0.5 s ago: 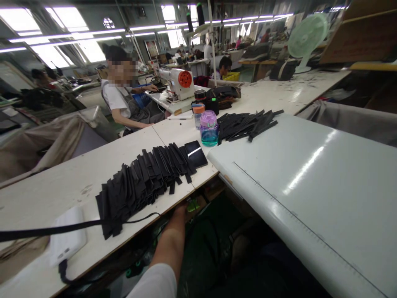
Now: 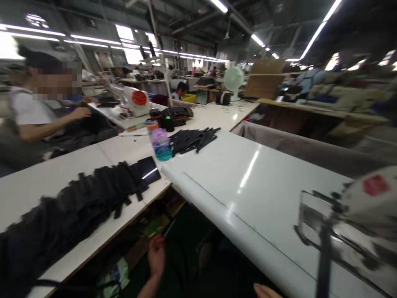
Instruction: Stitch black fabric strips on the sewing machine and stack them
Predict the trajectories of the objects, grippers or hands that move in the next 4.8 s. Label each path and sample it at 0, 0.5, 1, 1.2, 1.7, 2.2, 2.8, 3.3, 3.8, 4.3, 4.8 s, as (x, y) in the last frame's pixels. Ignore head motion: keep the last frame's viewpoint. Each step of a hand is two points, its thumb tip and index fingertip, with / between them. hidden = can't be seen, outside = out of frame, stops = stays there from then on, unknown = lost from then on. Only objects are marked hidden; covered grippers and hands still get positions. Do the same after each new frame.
black fabric strip: (324, 261) (324, 261) (321, 271) (323, 276) (321, 260) (334, 267) (334, 269) (334, 275) (335, 277) (335, 253) (333, 235)
left hand: (160, 235)/(162, 235) (273, 277)/outside (335, 245)/(334, 240) (337, 247)/(342, 241) (331, 243)/(336, 235) (333, 250)/(335, 231) (331, 248)/(339, 233) (328, 247)/(339, 235) (327, 246)/(342, 236) (329, 235)/(336, 233) (332, 236)/(339, 236)

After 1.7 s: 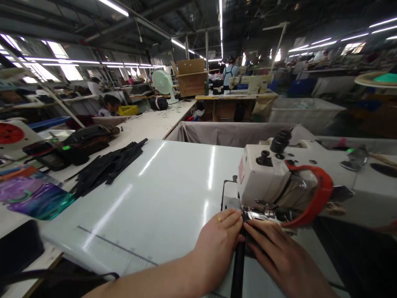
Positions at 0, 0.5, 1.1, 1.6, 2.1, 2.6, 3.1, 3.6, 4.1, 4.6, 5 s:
black fabric strip: (239, 263) (249, 264) (249, 266) (250, 275) (251, 277) (248, 245) (245, 224) (245, 216) (245, 213) (241, 208) (242, 214)
left hand: (244, 235)/(248, 221) (247, 242)/(247, 217) (244, 242)/(249, 219) (243, 242)/(250, 221) (242, 241)/(251, 221) (243, 225)/(249, 218) (244, 226)/(250, 222) (246, 230)/(250, 221) (246, 226)/(250, 220) (239, 204)/(241, 204) (237, 220)/(238, 222)
right hand: (256, 245)/(244, 228) (263, 245)/(244, 229) (262, 244)/(245, 230) (259, 244)/(245, 230) (258, 243)/(246, 230) (261, 265)/(253, 266) (258, 243)/(247, 234) (259, 241)/(245, 230) (257, 239)/(245, 224) (259, 240)/(247, 226) (257, 243)/(244, 230)

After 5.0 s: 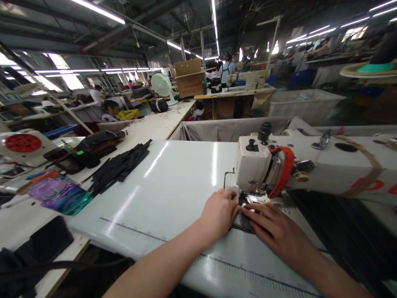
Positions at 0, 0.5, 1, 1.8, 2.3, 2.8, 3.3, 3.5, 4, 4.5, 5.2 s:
black fabric strip: (241, 199) (244, 231) (247, 231) (244, 203) (244, 197) (244, 197) (244, 197) (243, 199) (218, 170) (206, 171) (206, 171)
black fabric strip: hidden hidden hidden hidden hidden hidden hidden hidden (320, 216) (249, 254) (250, 245)
left hand: (237, 204)/(238, 206) (242, 215)/(246, 213) (243, 213)/(247, 207) (243, 208)/(246, 207) (243, 208)/(247, 205) (245, 209)/(246, 206) (245, 208)/(245, 207) (242, 205)/(244, 207) (215, 186)/(221, 187) (246, 208)/(247, 204) (244, 205)/(245, 212)
right hand: (254, 221)/(243, 211) (254, 223)/(248, 214) (256, 238)/(250, 238) (256, 221)/(248, 212) (255, 217)/(246, 205) (255, 217)/(246, 205) (255, 217)/(246, 204) (260, 219)/(250, 210) (320, 211)/(316, 209) (262, 233)/(240, 224) (265, 231)/(244, 217)

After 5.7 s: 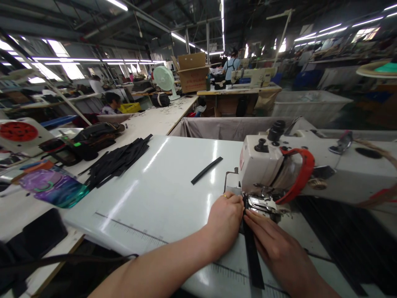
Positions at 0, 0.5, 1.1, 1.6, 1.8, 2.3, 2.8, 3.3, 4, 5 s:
black fabric strip: (207, 170) (207, 170) (207, 170) (207, 170) (207, 170) (207, 170) (163, 167) (153, 167) stops
black fabric strip: (252, 248) (248, 230) (246, 204) (246, 202) (245, 201) (246, 200) (243, 215) (239, 231) (246, 236) (247, 208)
left hand: (245, 206)/(246, 217) (244, 202)/(246, 211) (245, 205)/(246, 213) (247, 204)/(247, 212) (246, 204)/(246, 212) (245, 204)/(245, 211) (200, 175)/(207, 170) (239, 203)/(236, 207) (245, 220)/(247, 216) (245, 213)/(247, 214)

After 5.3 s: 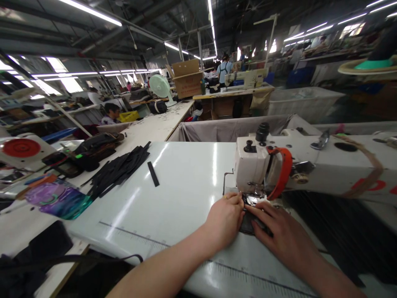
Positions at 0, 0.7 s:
left hand: (244, 211)/(246, 212) (246, 212)/(246, 203)

